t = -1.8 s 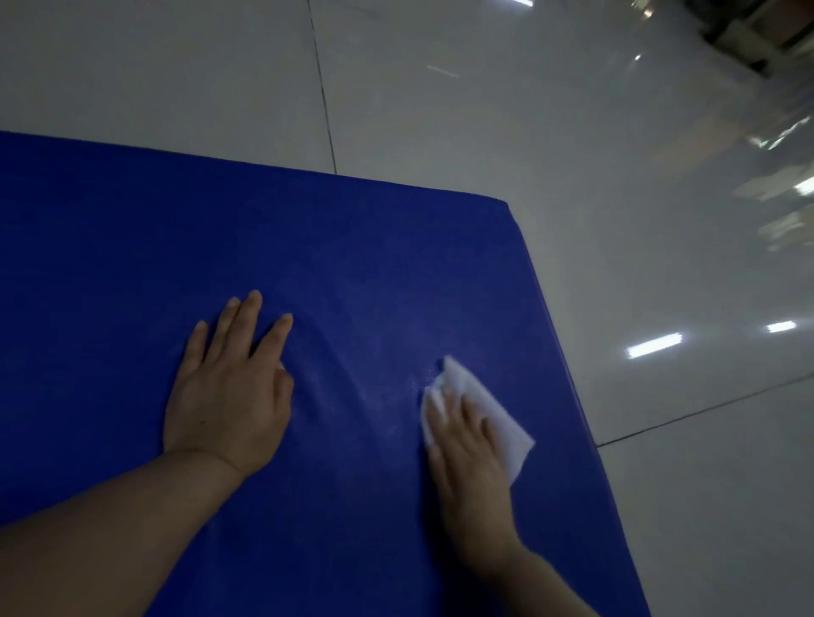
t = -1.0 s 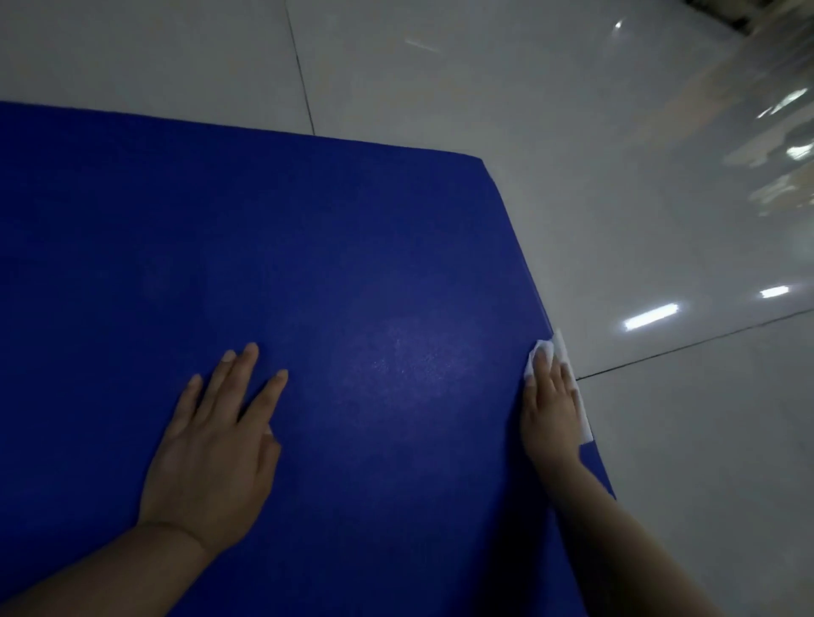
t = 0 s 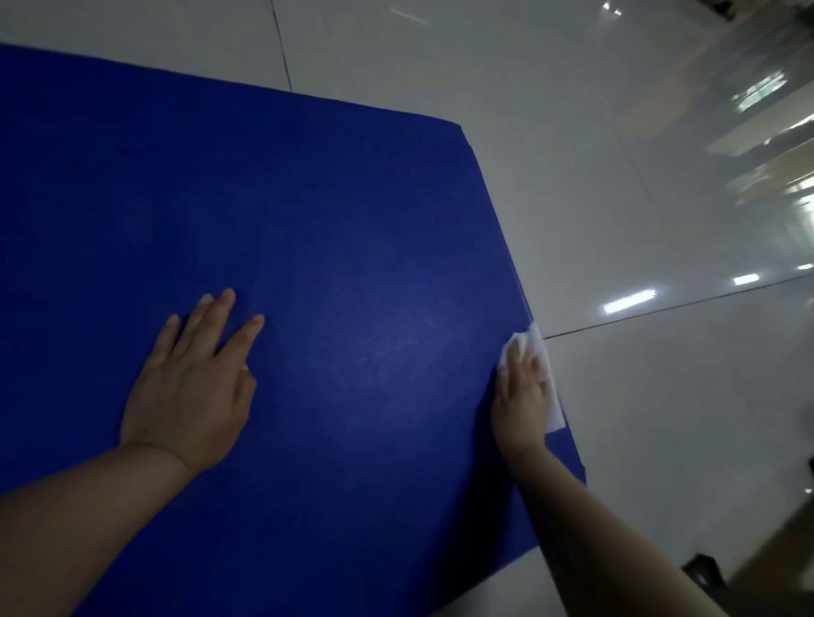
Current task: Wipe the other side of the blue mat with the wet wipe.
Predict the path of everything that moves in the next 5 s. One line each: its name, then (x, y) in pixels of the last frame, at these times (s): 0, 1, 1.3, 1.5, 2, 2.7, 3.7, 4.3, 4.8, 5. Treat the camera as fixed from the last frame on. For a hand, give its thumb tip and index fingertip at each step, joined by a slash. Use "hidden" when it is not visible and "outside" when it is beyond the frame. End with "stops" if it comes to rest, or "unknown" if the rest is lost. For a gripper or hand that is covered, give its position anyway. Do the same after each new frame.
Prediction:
white wet wipe: (535, 374) (500, 390) (511, 385) (551, 427) (547, 471) (526, 503) (472, 536) (566, 503) (588, 467) (567, 429)
left hand: (240, 359)/(245, 317) (278, 475)/(271, 415) (279, 473)/(272, 414) (280, 471)/(272, 415) (280, 471)/(273, 412) (279, 468)/(275, 404) (279, 475)/(278, 411) (281, 467)/(275, 409) (320, 434)/(331, 386) (394, 350)/(407, 302)
right hand: (499, 367)/(516, 334) (478, 392)/(484, 350) (488, 393)/(491, 353) (520, 418)/(539, 386) (510, 470)/(531, 432) (490, 484)/(526, 461) (434, 517)/(479, 492) (550, 489)/(585, 505) (576, 458)/(590, 449) (563, 397)/(564, 390)

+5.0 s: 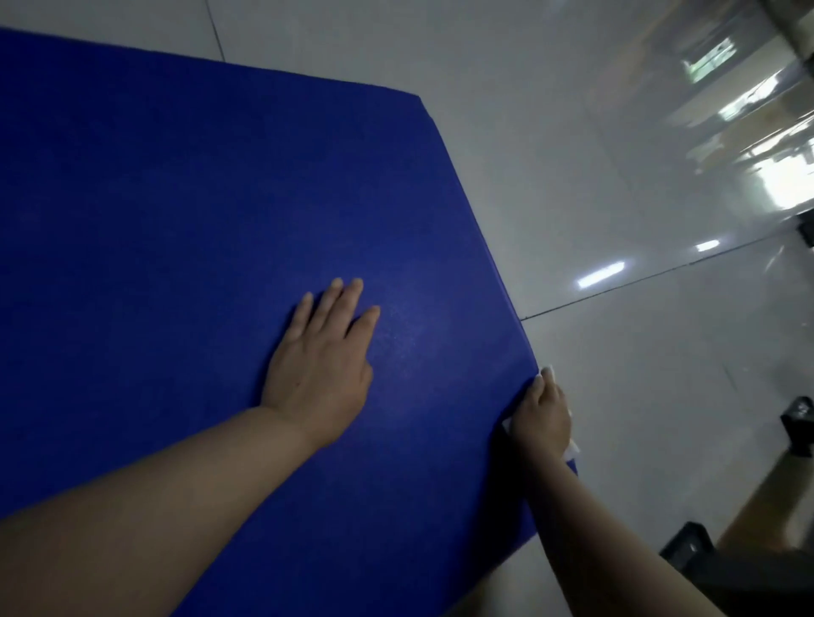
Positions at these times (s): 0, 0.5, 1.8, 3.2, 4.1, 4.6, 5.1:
white wet wipe: (549, 410) (484, 267) (404, 108) (109, 44) (13, 84) outside outside
left hand: (360, 343)/(371, 290) (352, 305)/(348, 281) (276, 181)/(274, 158) (93, 70)/(58, 3) outside outside outside
right hand: (543, 377)/(545, 369) (474, 229)/(485, 220) (389, 87)/(389, 78) (155, 37)/(164, 29) (114, 101)/(133, 129) outside outside

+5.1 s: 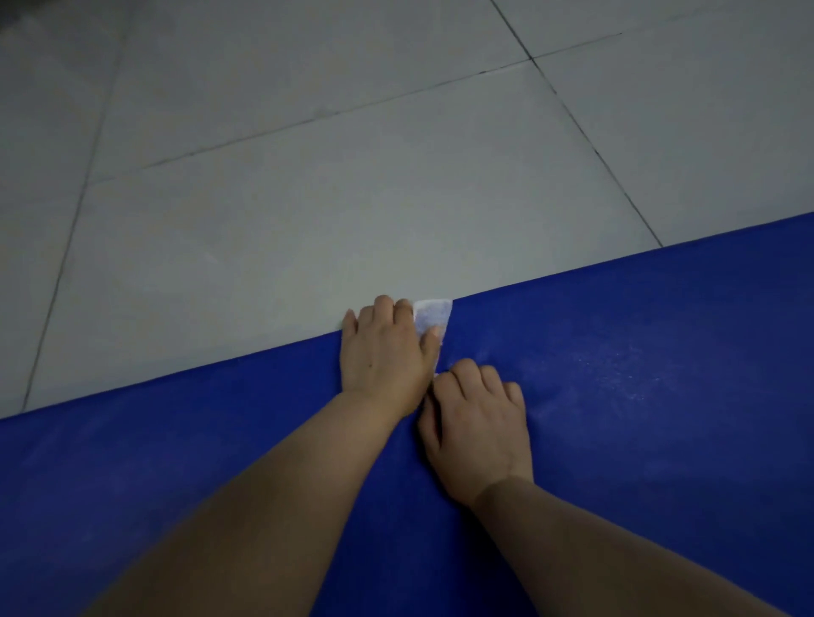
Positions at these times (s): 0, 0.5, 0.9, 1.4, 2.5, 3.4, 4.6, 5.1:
white wet wipe: (430, 321) (304, 368) (280, 362) (267, 365) (74, 417) (23, 429) outside outside
left hand: (431, 318)/(410, 311) (298, 388)/(308, 372) (309, 364)/(300, 343) (263, 382)/(282, 361) (51, 433)/(85, 392) (20, 454)/(28, 404) outside outside
right hand: (435, 393)/(441, 405) (432, 394)/(443, 404) (431, 393)/(447, 402) (427, 397)/(443, 408) (54, 522)/(72, 534) (46, 525)/(74, 533) outside outside

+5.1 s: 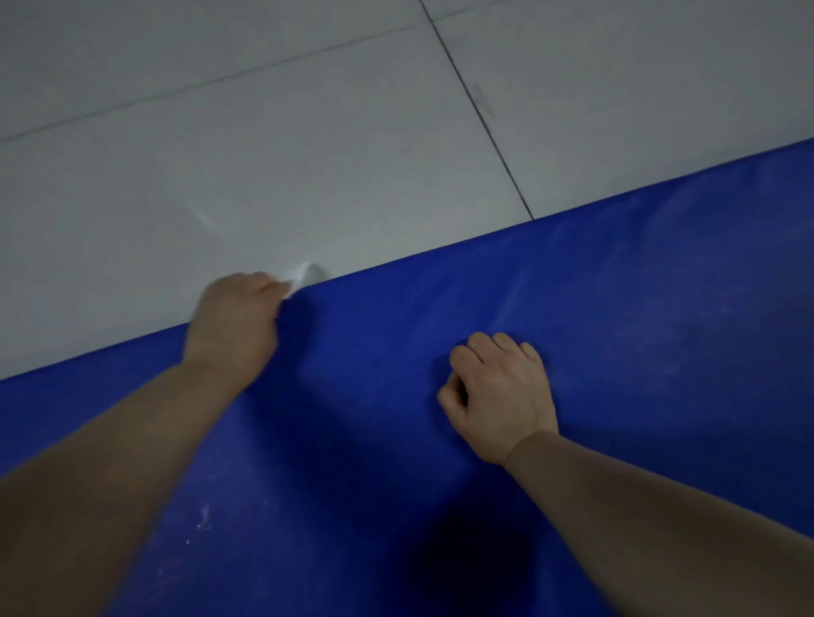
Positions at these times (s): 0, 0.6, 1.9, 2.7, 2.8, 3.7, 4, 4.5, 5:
white wet wipe: (295, 280) (240, 303) (202, 323) (62, 354) (70, 358) outside outside outside outside
left hand: (251, 323)/(273, 306) (200, 351)/(214, 317) (180, 348)/(198, 303) (26, 396)/(55, 349) (34, 408)/(58, 347) outside outside outside outside
right hand: (457, 369)/(466, 379) (459, 367)/(468, 380) (236, 458)/(261, 453) (157, 481)/(179, 491) (70, 507)/(94, 516) (95, 481)/(108, 488) outside outside outside

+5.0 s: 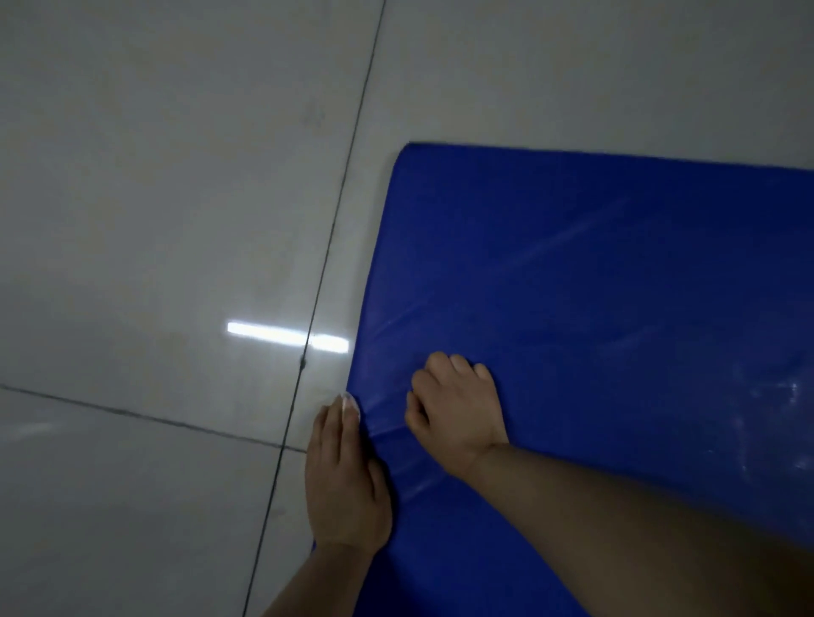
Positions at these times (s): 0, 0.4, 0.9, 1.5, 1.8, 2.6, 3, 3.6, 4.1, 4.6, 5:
white wet wipe: (350, 406) (350, 403) (316, 545) (320, 545) (319, 540) outside outside outside outside outside outside
left hand: (360, 452)/(344, 395) (361, 445)/(354, 403) (373, 556)/(327, 542) (366, 568)/(316, 546) (368, 563)/(319, 537) outside outside outside (522, 594)/(523, 544) (505, 574)/(513, 531) (508, 575)/(507, 529)
right hand: (412, 388)/(425, 401) (418, 381)/(435, 384) (434, 443)/(449, 448) (437, 441)/(451, 445) (435, 439)/(451, 442) (443, 523)/(458, 523) (463, 550)/(474, 533) outside outside outside outside

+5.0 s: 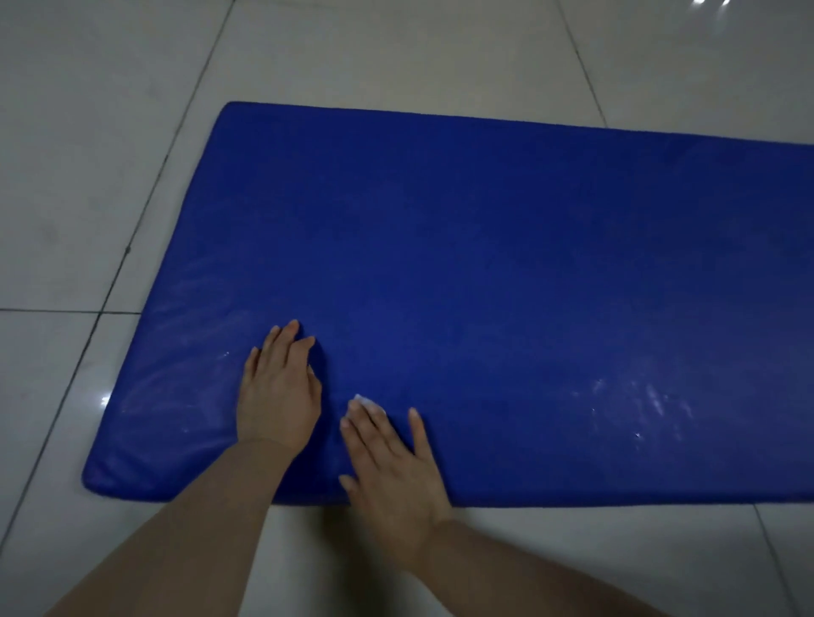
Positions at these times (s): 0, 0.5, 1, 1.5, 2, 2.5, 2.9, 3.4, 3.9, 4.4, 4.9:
white wet wipe: (365, 406) (669, 388) (709, 416) (753, 445) (705, 446) (752, 410) (764, 405) outside outside outside outside
left hand: (302, 373)/(302, 342) (450, 388)/(451, 352) (555, 356)/(555, 326) (548, 366)/(547, 335) (608, 420)/(618, 388) (636, 406)/(618, 377) (639, 407)/(615, 380) (623, 413)/(617, 380) (701, 412)/(706, 380) (776, 406)/(739, 382) (787, 394)/(784, 348)
right hand: (346, 466)/(348, 408) (636, 413)/(650, 383) (535, 494)/(528, 436) (733, 483)/(736, 437) (713, 480)/(694, 439) (808, 493)/(766, 499) (736, 428)/(702, 411) outside outside outside outside

